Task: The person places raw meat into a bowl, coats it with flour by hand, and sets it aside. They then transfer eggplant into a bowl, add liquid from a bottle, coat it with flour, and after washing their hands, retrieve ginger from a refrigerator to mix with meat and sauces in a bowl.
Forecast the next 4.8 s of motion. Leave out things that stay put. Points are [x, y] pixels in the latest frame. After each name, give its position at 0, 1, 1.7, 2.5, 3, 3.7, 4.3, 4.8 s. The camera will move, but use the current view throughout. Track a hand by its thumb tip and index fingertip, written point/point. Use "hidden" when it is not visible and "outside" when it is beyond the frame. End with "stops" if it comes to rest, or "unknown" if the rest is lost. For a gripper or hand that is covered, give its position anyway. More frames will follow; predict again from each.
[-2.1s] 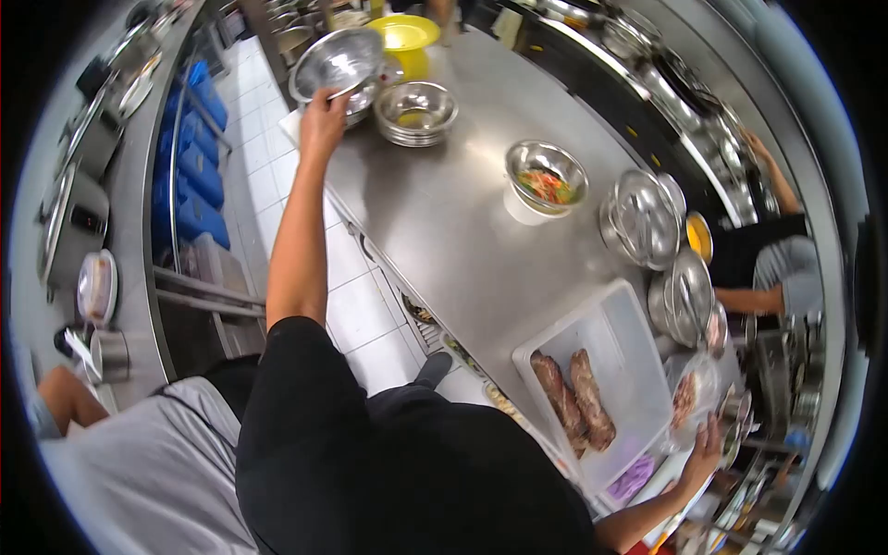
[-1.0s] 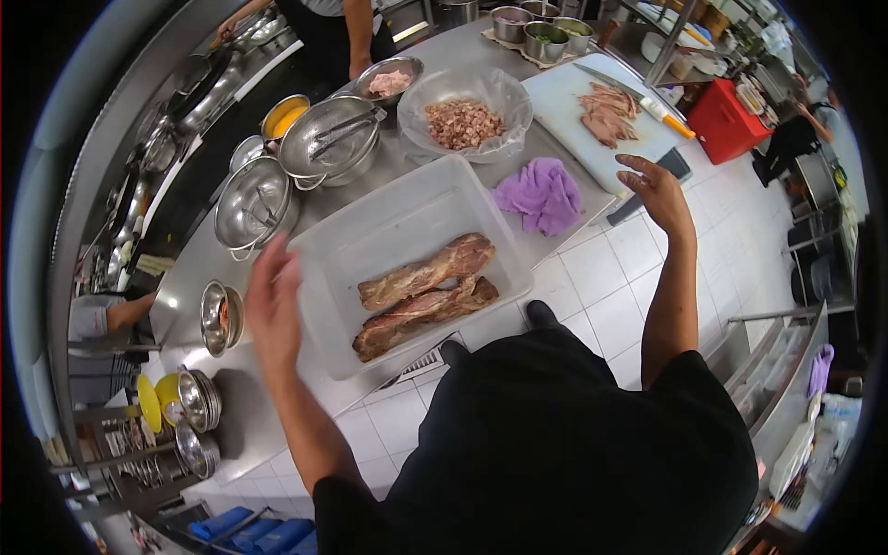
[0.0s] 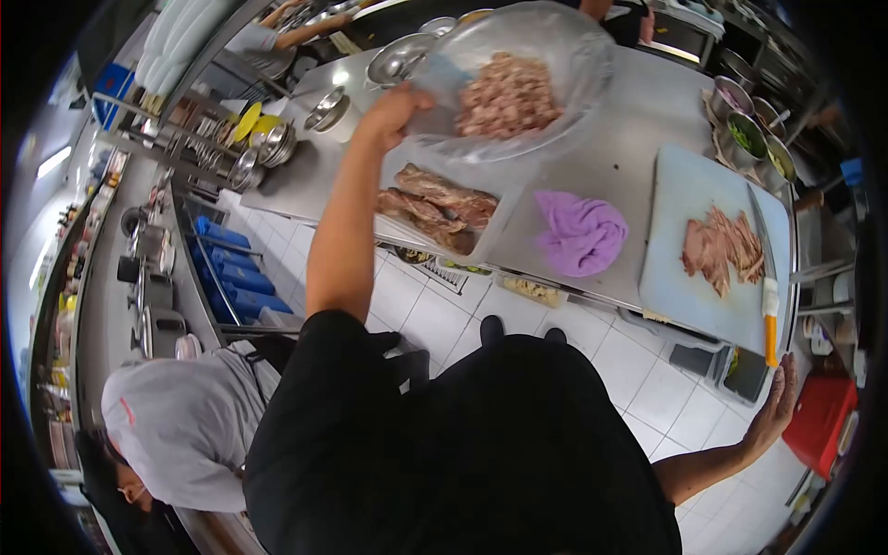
plastic-lined bowl of diced meat: [508, 86] [406, 154] [417, 145] stops
purple cloth: [581, 232] [581, 232] [605, 138] [599, 274] [595, 213] stops
left hand: [428, 102]/[428, 89] [378, 204]/[384, 198] [604, 156]/[601, 130] [607, 298]/[601, 277] [666, 320]/[656, 301] [502, 422]/[507, 419] [472, 409]/[474, 406] [431, 318]/[435, 318]
right hand: [782, 372]/[790, 356] [785, 346]/[793, 331] [749, 512]/[762, 502] [771, 417]/[772, 414] [733, 433]/[739, 429] [810, 349]/[822, 331] [713, 234]/[722, 205] [434, 156]/[419, 136]

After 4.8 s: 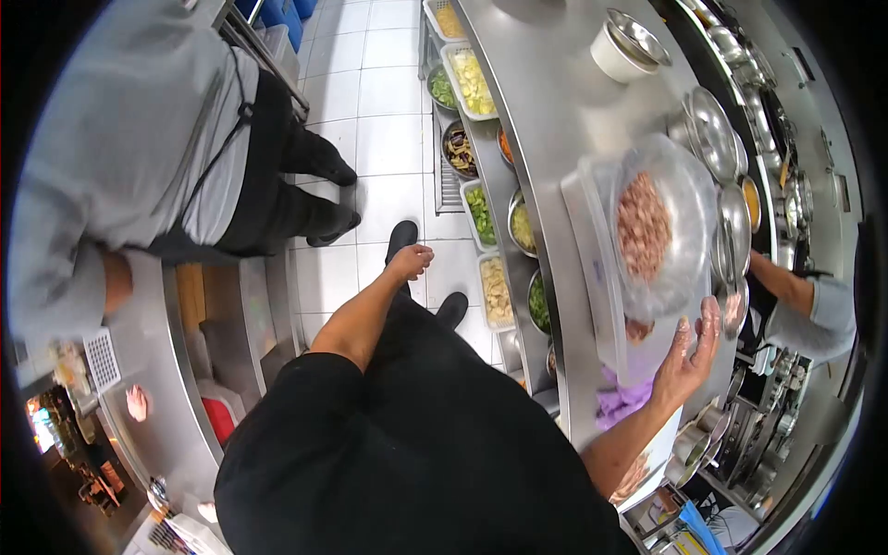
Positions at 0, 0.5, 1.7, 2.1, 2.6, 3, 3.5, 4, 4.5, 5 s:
steel mixing bowl: outside outside outside outside outside outside outside outside [584, 15] outside
large steel colander of eggplant: [461, 148] [461, 148] [386, 129] [511, 55] [573, 55] stops
left hand: [433, 256]/[432, 255] [439, 168]/[427, 164] [357, 174]/[365, 169] [444, 39]/[441, 49] outside outside outside outside outside outside

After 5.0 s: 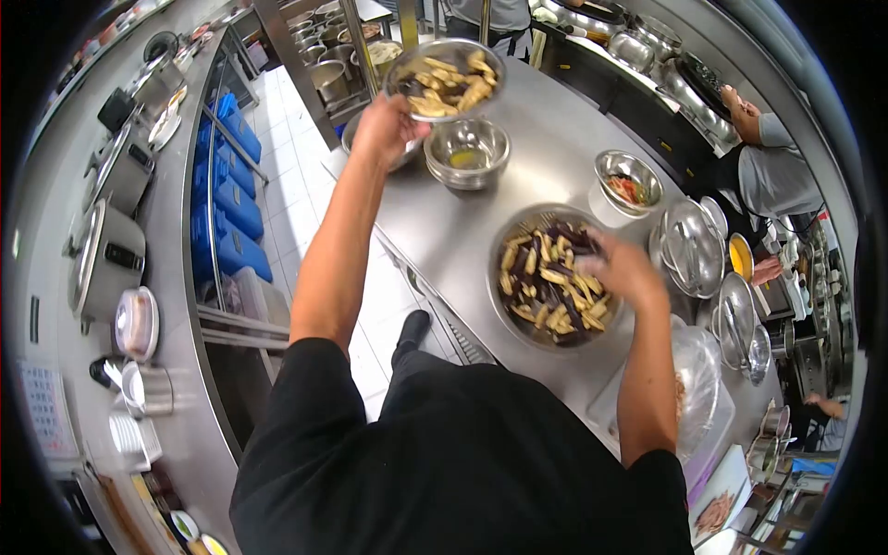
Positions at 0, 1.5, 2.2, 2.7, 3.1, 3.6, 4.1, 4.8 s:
steel mixing bowl: [444, 80] [434, 51] [460, 97] [506, 206] [462, 75] [428, 57] [426, 57] [443, 139]
left hand: [409, 103]/[412, 90] [406, 59]/[409, 52] [411, 91]/[429, 80] [462, 176]/[491, 163] [412, 73]/[429, 58] [397, 62]/[402, 53] [396, 54]/[399, 51] [344, 53]/[361, 45]
right hand: [584, 269]/[596, 233] [561, 299]/[575, 283] [565, 290]/[574, 287] [499, 191]/[521, 168] [568, 281]/[583, 265] [535, 294]/[553, 287] [527, 292]/[547, 281] [429, 200]/[438, 183]

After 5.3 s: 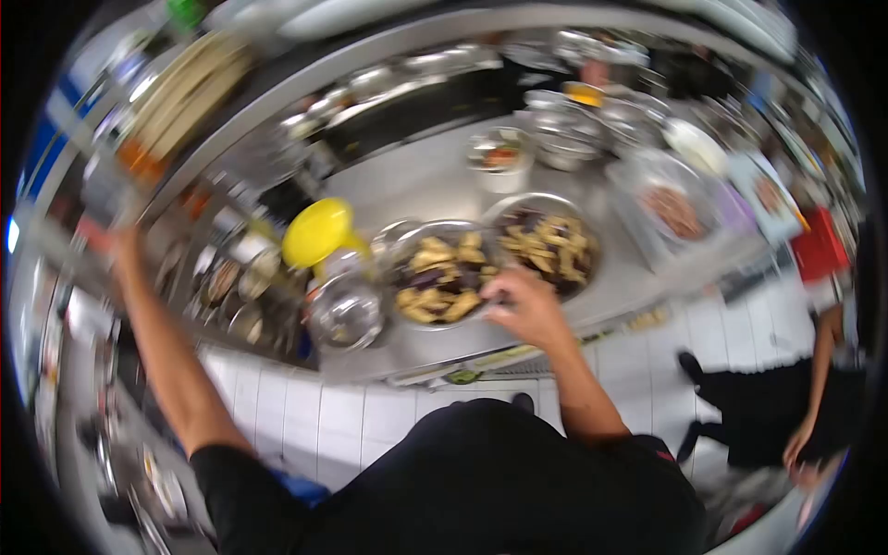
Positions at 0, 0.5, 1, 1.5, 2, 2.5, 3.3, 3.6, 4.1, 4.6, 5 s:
steel mixing bowl: [441, 273] [455, 273] [437, 280] [439, 278] [435, 272] [439, 273] [401, 295] [328, 391] [311, 453] [263, 446] [243, 436]
translucent squeeze bottle: [108, 194] [106, 221] [334, 340] [338, 350] [341, 348] [128, 257] hidden hidden hidden hidden hidden
left hand: [126, 213]/[109, 218] [105, 192]/[65, 208] [367, 322]/[355, 270] [370, 347]/[368, 279] [371, 356]/[363, 285] [128, 238]/[90, 218] [208, 283]/[177, 266] [289, 409]/[307, 386] [292, 479]/[292, 463] [253, 466]/[259, 455] [236, 450]/[242, 445]
right hand: [488, 313]/[491, 294] [495, 310]/[499, 292] [482, 311]/[481, 293] [486, 310]/[485, 292] [482, 305]/[482, 288] [488, 307]/[486, 286] [461, 322]/[456, 302] [388, 391]/[371, 371] [333, 470]/[292, 455] [270, 452]/[255, 450] [226, 375]/[222, 365]

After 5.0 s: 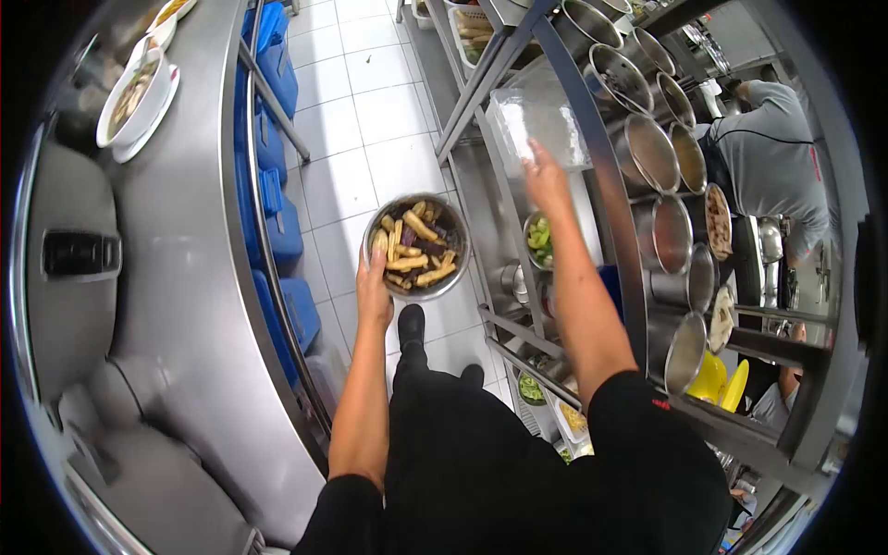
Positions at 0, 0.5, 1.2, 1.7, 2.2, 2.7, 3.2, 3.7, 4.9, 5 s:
steel mixing bowl: [416, 246] [405, 265] [460, 169] [452, 148] [453, 152] [452, 190] [470, 161] [457, 159] [476, 193] [476, 204]
left hand: [375, 246]/[381, 234] [373, 250]/[377, 246] [421, 148]/[430, 153] [401, 115]/[427, 127] [424, 133]/[427, 131] [426, 169]/[429, 168] [444, 137]/[447, 137] [425, 133]/[430, 131] [436, 161]/[449, 162] [438, 174]/[449, 172]
right hand: [522, 161]/[531, 141] [503, 129]/[503, 131] [516, 125]/[518, 127] [495, 137]/[495, 143] [524, 125]/[529, 126] [505, 143]/[511, 138] [481, 134]/[481, 125] [450, 181]/[445, 138] [488, 249]/[456, 205] [501, 266]/[472, 214]

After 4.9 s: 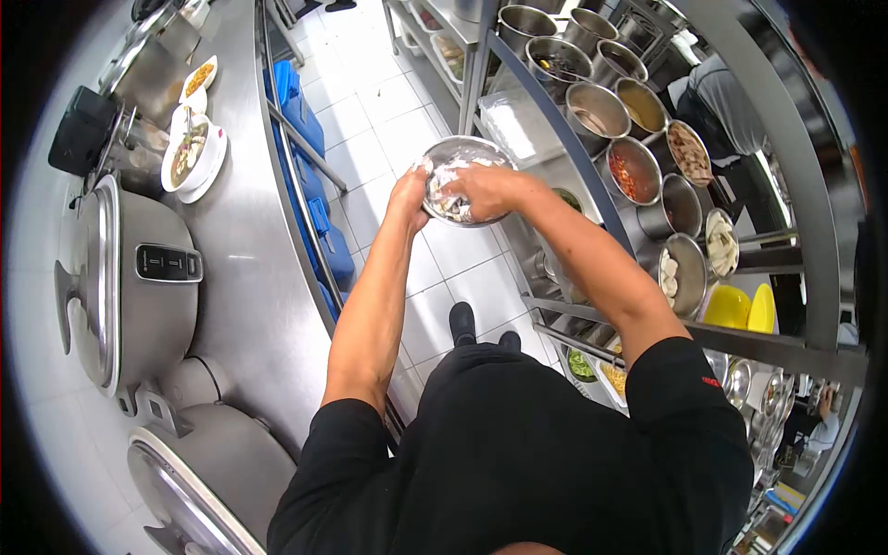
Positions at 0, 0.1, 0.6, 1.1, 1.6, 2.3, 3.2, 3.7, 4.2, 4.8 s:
steel mixing bowl: [466, 180] [467, 189] [534, 325] [653, 429] [712, 468] [785, 342] [784, 369] [784, 369] [784, 369] hidden
left hand: [426, 162]/[438, 161] [428, 170]/[439, 168] [498, 311]/[509, 296] [646, 411]/[648, 388] [722, 454]/[722, 442] [785, 329]/[784, 324] [793, 430]/[794, 412] [695, 488]/[693, 472] [742, 480]/[745, 464] [769, 465]/[773, 461]
right hand: [473, 215]/[446, 190] [484, 224]/[456, 192] [551, 372]/[523, 328] [648, 436]/[655, 416] [726, 506]/[740, 489] [627, 554]/[627, 553] [632, 544]/[631, 540] [637, 534]/[637, 531] stops

